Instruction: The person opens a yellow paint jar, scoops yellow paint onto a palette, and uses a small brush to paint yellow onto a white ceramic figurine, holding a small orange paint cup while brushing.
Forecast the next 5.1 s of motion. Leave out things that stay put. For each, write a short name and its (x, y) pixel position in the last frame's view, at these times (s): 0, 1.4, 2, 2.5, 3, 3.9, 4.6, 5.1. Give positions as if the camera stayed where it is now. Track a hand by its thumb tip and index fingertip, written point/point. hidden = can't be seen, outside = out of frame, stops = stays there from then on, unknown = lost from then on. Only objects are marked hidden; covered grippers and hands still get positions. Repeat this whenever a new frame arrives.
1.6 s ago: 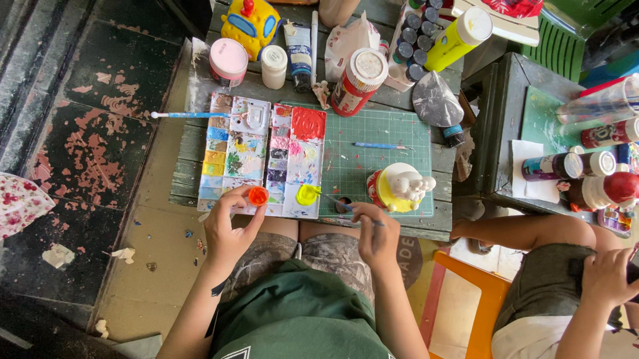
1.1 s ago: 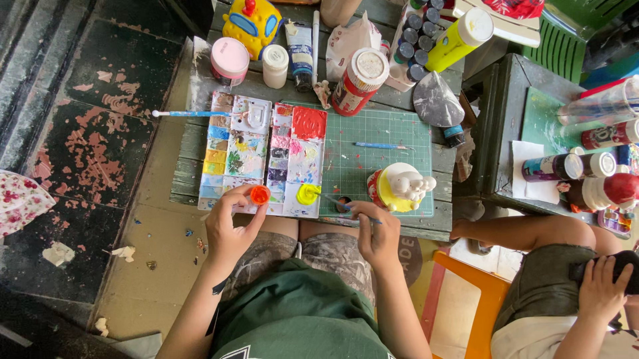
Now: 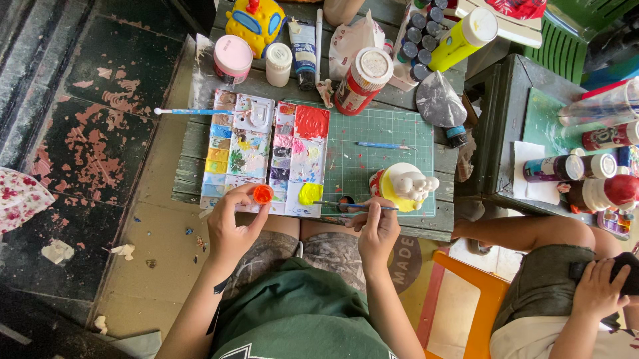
thin blue paintbrush with yellow tip: (351, 205) (348, 219) (365, 216) (312, 231) (301, 223) (337, 216) (343, 219) (344, 216)
right hand: (376, 204)/(368, 204) (367, 233)/(364, 229) (401, 226)/(392, 221) (327, 238)/(327, 235) (313, 229)/(313, 224) (372, 222)/(365, 218) (362, 230)/(355, 226) (359, 221)/(356, 222)

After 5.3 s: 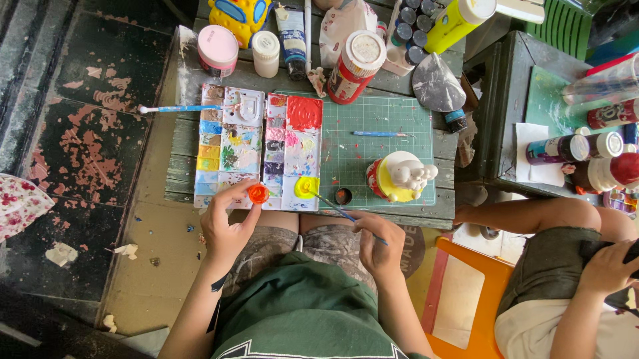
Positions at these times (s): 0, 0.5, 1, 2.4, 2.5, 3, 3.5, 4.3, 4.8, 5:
thin blue paintbrush with yellow tip: (347, 216) (341, 210) (340, 206) (330, 206) (342, 204) (345, 207) (339, 207) (330, 210) (333, 204) (342, 200)
left hand: (258, 200)/(242, 193) (258, 198)/(239, 191) (257, 199)/(234, 191) stops
right hand: (363, 222)/(360, 222) (356, 217)/(354, 215) (354, 211)/(353, 209) (345, 213)/(344, 211) (357, 205)/(352, 204) (362, 206)/(354, 204) (355, 206)/(346, 206) (348, 212)/(342, 209) (348, 213)/(346, 211) (361, 207)/(355, 205)

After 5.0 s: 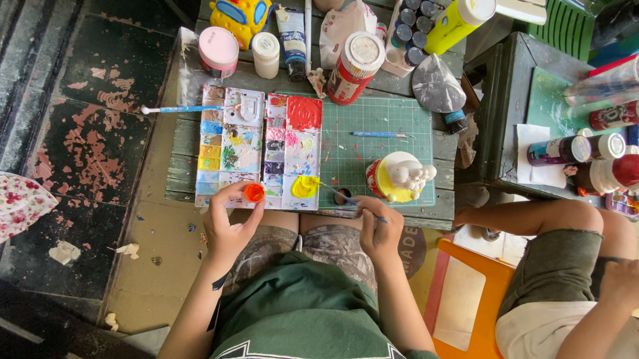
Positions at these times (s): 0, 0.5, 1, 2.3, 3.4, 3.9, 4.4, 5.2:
thin blue paintbrush with yellow tip: (348, 199) (349, 200) (348, 200) (327, 197) (346, 197) (332, 202) (338, 200) (328, 202)
right hand: (368, 206)/(362, 204) (368, 206)/(361, 203) (365, 206)/(360, 203) (345, 204)/(343, 200) (362, 198)/(355, 197) (352, 206)/(346, 205) (358, 202)/(350, 201) (346, 207)/(341, 203)

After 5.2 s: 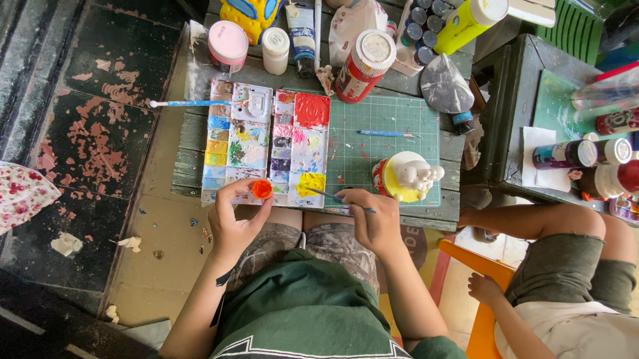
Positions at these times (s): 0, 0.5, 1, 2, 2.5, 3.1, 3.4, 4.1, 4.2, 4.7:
thin blue paintbrush with yellow tip: (337, 198) (343, 192) (340, 191) (352, 196) (351, 197) (346, 205) (350, 206) (354, 200) (345, 201) (348, 198)
right hand: (355, 203)/(350, 199) (356, 197)/(349, 193) (354, 197)/(349, 192) (373, 190)/(365, 192) (371, 201)/(365, 198) (365, 217)/(362, 215) (369, 210)/(364, 209) (371, 201)/(365, 200) (365, 207)/(358, 203) (366, 200)/(359, 197)

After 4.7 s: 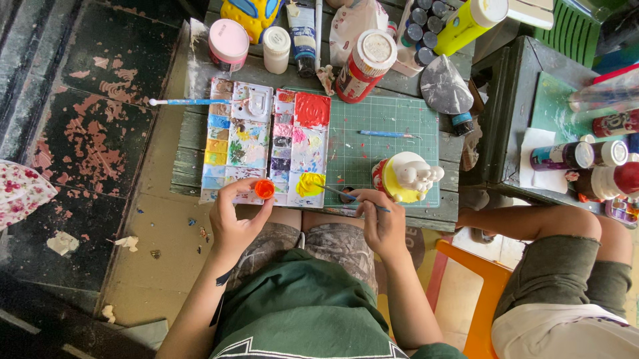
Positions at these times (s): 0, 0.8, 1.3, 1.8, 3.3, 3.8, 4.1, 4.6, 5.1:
thin blue paintbrush with yellow tip: (350, 196) (344, 185) (334, 186) (350, 189) (342, 192) (347, 199) (353, 193) (349, 188) (347, 185)
right hand: (368, 199)/(361, 196) (358, 184)/(354, 182) (349, 183)/(343, 181) (369, 189)/(361, 187) (355, 190)/(349, 189) (362, 196)/(353, 196) (371, 191)/(359, 189) (365, 186)/(357, 184) (359, 183)/(356, 180)

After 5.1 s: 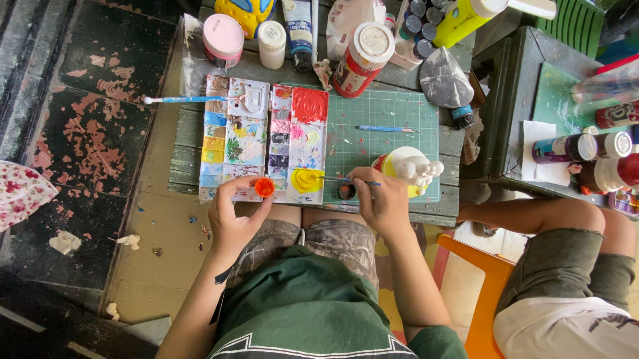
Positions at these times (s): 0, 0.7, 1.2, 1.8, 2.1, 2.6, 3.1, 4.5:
thin blue paintbrush with yellow tip: (346, 181) (348, 177) (343, 181) (344, 192) (355, 193) (340, 199) (345, 203) (362, 189)
right hand: (359, 178)/(356, 176) (359, 169)/(357, 169) (358, 178)/(354, 177) (362, 196)/(356, 194) (374, 196)/(366, 193) (358, 202)/(349, 196) (364, 203)/(355, 201) (382, 195)/(377, 193)

